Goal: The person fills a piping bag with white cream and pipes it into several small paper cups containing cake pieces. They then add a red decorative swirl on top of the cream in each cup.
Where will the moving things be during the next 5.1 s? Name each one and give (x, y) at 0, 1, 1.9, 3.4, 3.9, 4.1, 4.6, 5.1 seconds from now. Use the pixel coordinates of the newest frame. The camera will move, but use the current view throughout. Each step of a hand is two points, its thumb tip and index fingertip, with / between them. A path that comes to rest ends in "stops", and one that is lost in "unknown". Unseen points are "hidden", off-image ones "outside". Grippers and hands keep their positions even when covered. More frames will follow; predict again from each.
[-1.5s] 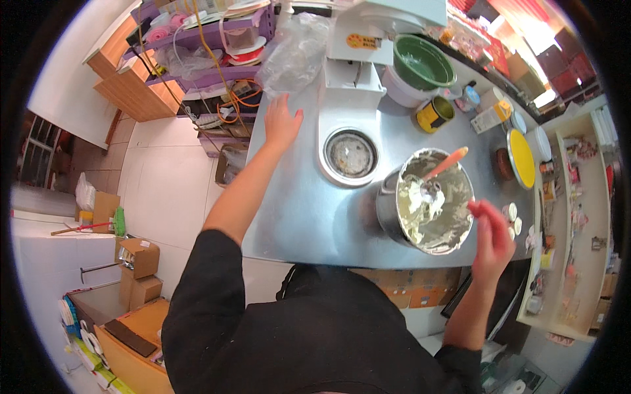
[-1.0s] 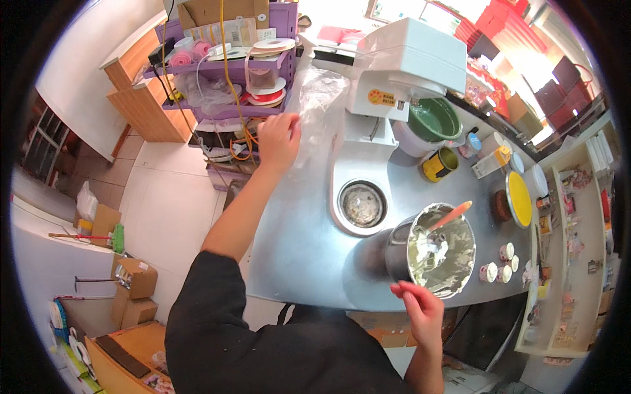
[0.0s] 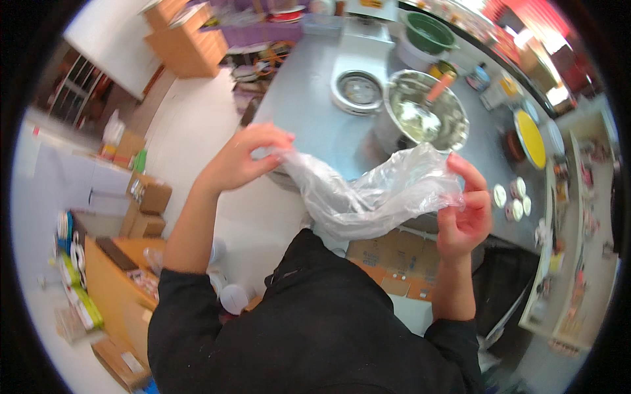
clear plastic bag: (373, 195) (431, 134) (396, 137) (411, 133) (413, 129) (439, 143) (484, 298) (461, 327)
steel mixing bowl of cream: (422, 113) (422, 113) (422, 113) (422, 113) (426, 115) (455, 128) (510, 294) (474, 323)
left hand: (276, 154)/(286, 142) (358, 66)/(358, 73) (314, 68)/(316, 75) (422, 84)/(422, 72) (395, 89)/(385, 88) (422, 88)/(411, 87) unknown
right hand: (444, 198)/(460, 198) (491, 184)/(493, 183) (462, 186)/(466, 187) (466, 128)/(475, 127) (454, 149)/(453, 155) (480, 168)/(480, 173) (521, 332)/(521, 329) (474, 346)/(474, 349)

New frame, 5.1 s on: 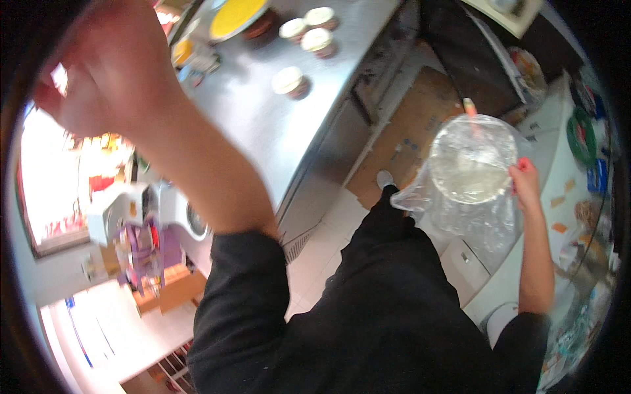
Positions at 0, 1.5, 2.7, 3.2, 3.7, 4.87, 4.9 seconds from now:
clear plastic bag: (467, 182) (413, 53) hidden hidden hidden hidden hidden
steel mixing bowl of cream: (473, 160) (402, 56) hidden hidden hidden hidden hidden
steel refrigerator door: (471, 54) (471, 54) (465, 59) (431, 57) hidden hidden hidden
right hand: (511, 167)/(515, 171) (396, 67)/(396, 70) (477, 97)/(488, 99) (424, 11)/outside outside outside outside

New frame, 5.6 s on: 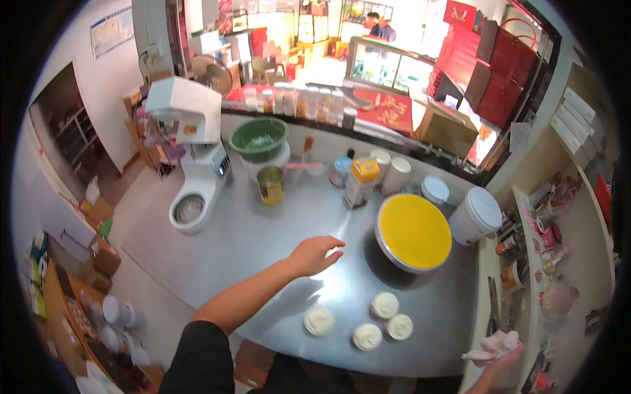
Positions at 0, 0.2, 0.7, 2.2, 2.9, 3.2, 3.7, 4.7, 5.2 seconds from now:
steel refrigerator door: hidden hidden hidden hidden hidden hidden hidden (389, 354) outside
pink cloth: (495, 348) (485, 364) (448, 390) (322, 238) (363, 199) (365, 206) (345, 204) stops
yellow and white carton: (362, 181) (362, 181) (362, 181) (222, 234) (191, 230) (186, 231) (195, 243) outside outside
left hand: (340, 257)/(344, 248) (324, 235)/(328, 227) (345, 185)/(341, 177) (211, 220)/(202, 218) (169, 213)/(162, 216) (164, 213)/(157, 216) (171, 226)/(161, 230) outside outside
right hand: (521, 345)/(514, 342) (510, 357)/(507, 354) (473, 388)/(472, 386) (335, 234)/(342, 229) (346, 195)/(361, 193) (345, 208)/(361, 203) (215, 300)/(215, 305) (353, 370)/(353, 367) outside

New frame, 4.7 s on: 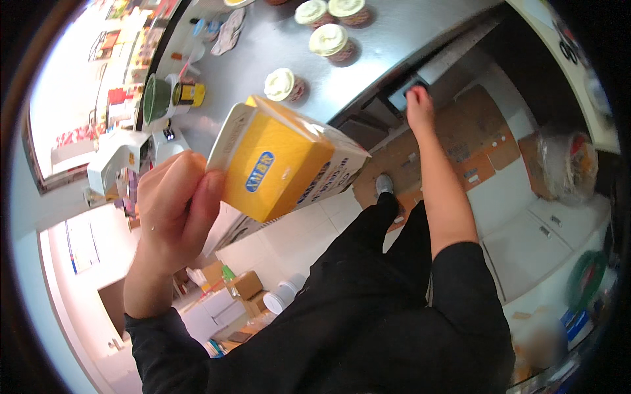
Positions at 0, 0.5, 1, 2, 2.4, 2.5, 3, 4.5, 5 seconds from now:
steel refrigerator door: (449, 64) (521, 118) (530, 126) (530, 126) (530, 126) (530, 126) (530, 126) (499, 101) (313, 151)
yellow and white carton: (281, 163) (485, 131) (501, 136) (487, 104) (475, 48) (469, 40) (443, 10) hidden hidden
left hand: (215, 172)/(200, 192) (436, 122)/(414, 123) (511, 144)/(506, 119) (468, 111)/(465, 90) (457, 134)/(461, 130) (456, 134)/(460, 132) (457, 127)/(458, 125) (370, 219)/(372, 210) (252, 252)/(251, 244)
right hand: (413, 94)/(414, 93) (475, 189)/(528, 164) (457, 162)/(481, 146) (478, 114)/(488, 104) (470, 46)/(477, 48) (459, 38)/(470, 39) (439, 13)/(447, 11) (494, 164)/(515, 160) (292, 196)/(296, 190)

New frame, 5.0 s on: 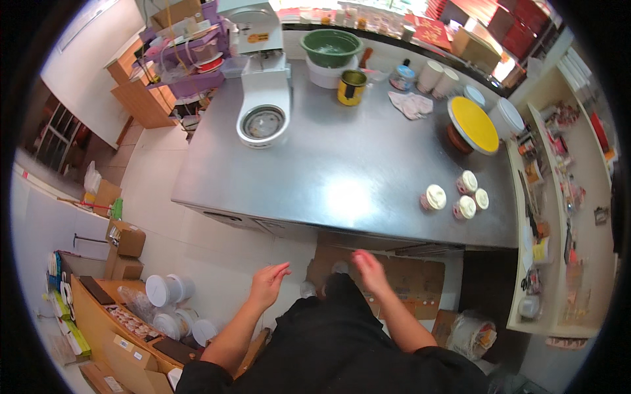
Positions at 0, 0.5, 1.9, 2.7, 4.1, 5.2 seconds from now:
pink cloth: (410, 104) (410, 104) (267, 171) (275, 176) hidden (142, 89)
stack of clear dome lids: hidden hidden hidden hidden (197, 70) (141, 82)
left hand: (286, 273)/(289, 265) (255, 210)/(254, 195) (244, 151)/(248, 143) (235, 142)/(241, 129) (150, 163)/(154, 162) (142, 92)/(144, 71)
right hand: (361, 257)/(358, 252) (386, 109)/(402, 104) (237, 144)/(259, 136) (234, 160)/(253, 144) (195, 69)/(202, 66) (140, 82)/(142, 82)

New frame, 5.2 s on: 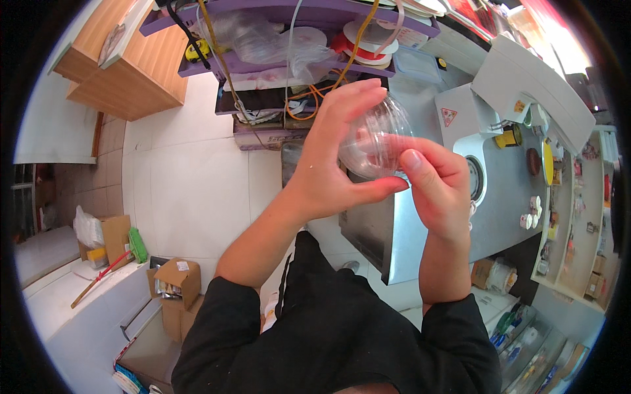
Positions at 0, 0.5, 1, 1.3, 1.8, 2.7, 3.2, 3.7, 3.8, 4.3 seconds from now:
stack of clear dome lids: (373, 138) (390, 152) (397, 159) (399, 164) (394, 175) (411, 174) (418, 180) (419, 183) (416, 182) (314, 60)
clear plastic dome lids: hidden hidden hidden hidden hidden hidden (453, 179) (446, 195) (445, 187) (412, 198)
left hand: (393, 180)/(380, 91) (402, 189)/(398, 102) (409, 196)/(418, 120) (408, 206)/(425, 128) (404, 220)/(414, 134) (419, 206)/(450, 170) (432, 215)/(453, 174) (431, 218)/(460, 187) (426, 219)/(452, 179) (336, 59)/(318, 44)
right hand: (404, 156)/(382, 140) (426, 171)/(408, 154) (415, 185)/(406, 167) (418, 189)/(410, 170) (404, 215)/(419, 210) (436, 199)/(431, 175) (473, 202)/(467, 207) (443, 217)/(441, 207) (448, 207)/(442, 199) (439, 205)/(430, 204)

